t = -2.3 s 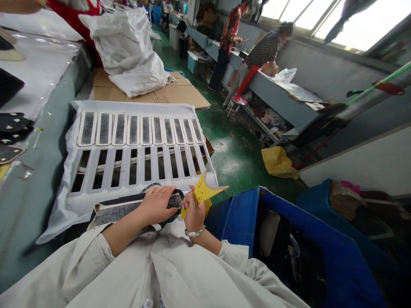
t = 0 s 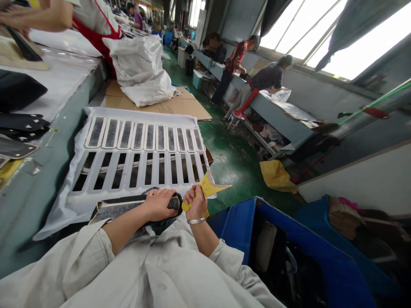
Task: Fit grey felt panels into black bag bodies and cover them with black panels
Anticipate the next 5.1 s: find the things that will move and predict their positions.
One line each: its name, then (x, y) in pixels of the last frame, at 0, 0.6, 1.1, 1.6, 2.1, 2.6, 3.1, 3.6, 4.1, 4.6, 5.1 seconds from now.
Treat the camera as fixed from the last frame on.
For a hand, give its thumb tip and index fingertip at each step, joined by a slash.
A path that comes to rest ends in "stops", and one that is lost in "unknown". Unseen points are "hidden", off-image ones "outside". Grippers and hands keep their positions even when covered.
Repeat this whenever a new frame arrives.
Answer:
yellow plastic scraper tool: (205, 190) (202, 199) (195, 192) (189, 184) (203, 185) (193, 169) (180, 180) (194, 173) (191, 175) (200, 192) (191, 195)
left hand: (176, 211)/(176, 193) (176, 210)/(180, 193) (175, 208)/(180, 194) (168, 214)/(176, 194) (172, 217)/(176, 192) (172, 215)/(176, 191) (175, 216)/(177, 194) (174, 216)/(174, 194) (174, 216)/(175, 194) (173, 215)/(175, 195) (170, 211)/(174, 194)
right hand: (197, 184)/(193, 189) (197, 193)/(192, 204) (189, 187)/(183, 199) (187, 178)/(184, 188) (195, 179)/(193, 187) (187, 165)/(185, 174) (170, 179)/(171, 181) (187, 169)/(187, 180) (183, 171)/(183, 181) (193, 186)/(190, 199) (179, 190)/(177, 194)

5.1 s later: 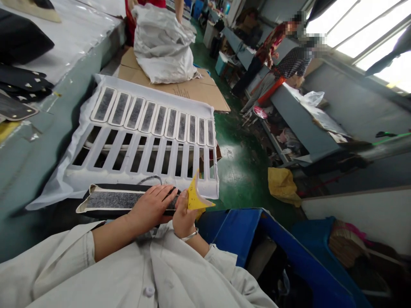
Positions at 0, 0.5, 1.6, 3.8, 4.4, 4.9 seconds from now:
yellow plastic scraper tool: (195, 201) (218, 196) (206, 189) (183, 199) (135, 189) (109, 176)
left hand: (168, 211)/(176, 193) (171, 217)/(177, 194) (174, 213)/(180, 190) (176, 219)/(176, 197) (71, 180)/(106, 180) (53, 181)/(102, 182)
right hand: (183, 193)/(179, 196) (215, 191)/(205, 195) (201, 181)/(193, 185) (179, 184)/(175, 191) (128, 184)/(143, 183) (81, 172)/(106, 173)

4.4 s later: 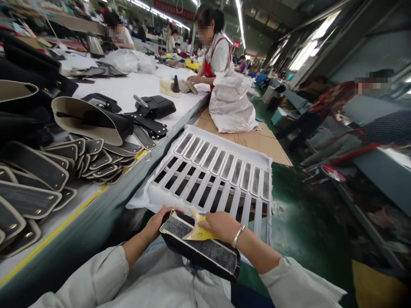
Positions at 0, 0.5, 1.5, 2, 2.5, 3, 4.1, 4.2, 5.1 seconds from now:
yellow plastic scraper tool: (202, 229) (184, 207) (187, 218) (198, 218) (191, 303) (170, 279) (157, 259) (156, 258) (149, 245)
black bag body with grey felt panel: (200, 246) (198, 243) (203, 239) (196, 238) (192, 249) (192, 247) (193, 240) (192, 239) (193, 234)
left hand: (167, 203)/(181, 209) (157, 200)/(178, 210) (170, 209)/(177, 207) (176, 207)/(182, 212) (171, 217)/(180, 214) (166, 216)/(176, 213) (165, 217)/(177, 205) (164, 218)/(177, 206) (169, 197)/(179, 206)
right hand: (199, 222)/(207, 225) (172, 198)/(181, 202) (177, 206)/(182, 213) (187, 206)/(197, 213) (183, 287)/(188, 282) (173, 257)/(163, 268) (160, 242)/(148, 256) unknown

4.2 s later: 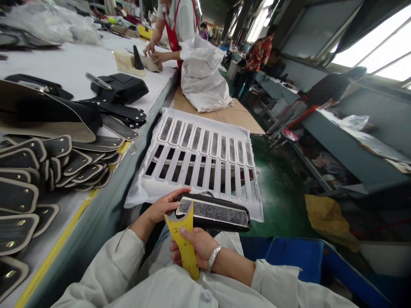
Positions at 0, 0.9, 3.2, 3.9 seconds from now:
yellow plastic scraper tool: (185, 240) (176, 231) (187, 244) (234, 239)
left hand: (180, 204)/(187, 190) (178, 182)/(190, 189) (204, 196)/(196, 202) (183, 210)/(183, 196)

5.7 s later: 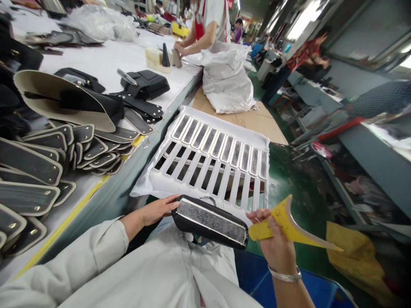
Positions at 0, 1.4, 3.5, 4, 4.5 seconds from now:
yellow plastic scraper tool: (283, 223) (202, 199) (163, 199) (176, 187) (179, 186)
black bag body with grey felt panel: (210, 222) (207, 220) (199, 219) (203, 222) (202, 223)
left hand: (179, 203)/(184, 197) (172, 213)/(182, 206) (173, 214)/(176, 210) (167, 217)/(172, 201) (170, 214)/(174, 199)
right hand: (262, 215)/(259, 216) (197, 190)/(192, 194) (155, 202)/(155, 197) (170, 178)/(169, 184) (169, 180)/(169, 186)

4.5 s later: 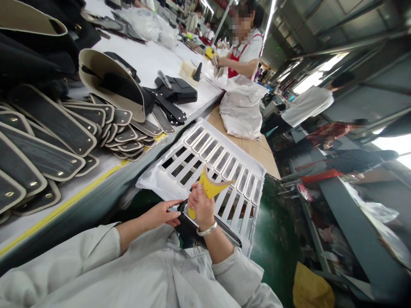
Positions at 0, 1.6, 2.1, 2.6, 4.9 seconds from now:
yellow plastic scraper tool: (206, 190) (232, 216) (211, 198) (203, 190) hidden
black bag body with grey felt panel: (209, 229) (220, 232) (216, 229) (212, 223) hidden
left hand: (183, 213)/(184, 200) (192, 216)/(197, 208) (191, 212)/(194, 189) (188, 210)/(191, 190) (204, 195)/(203, 171)
right hand: (201, 182)/(195, 187) (227, 208)/(219, 209) (207, 189)/(200, 198) (198, 183)/(194, 187) unknown

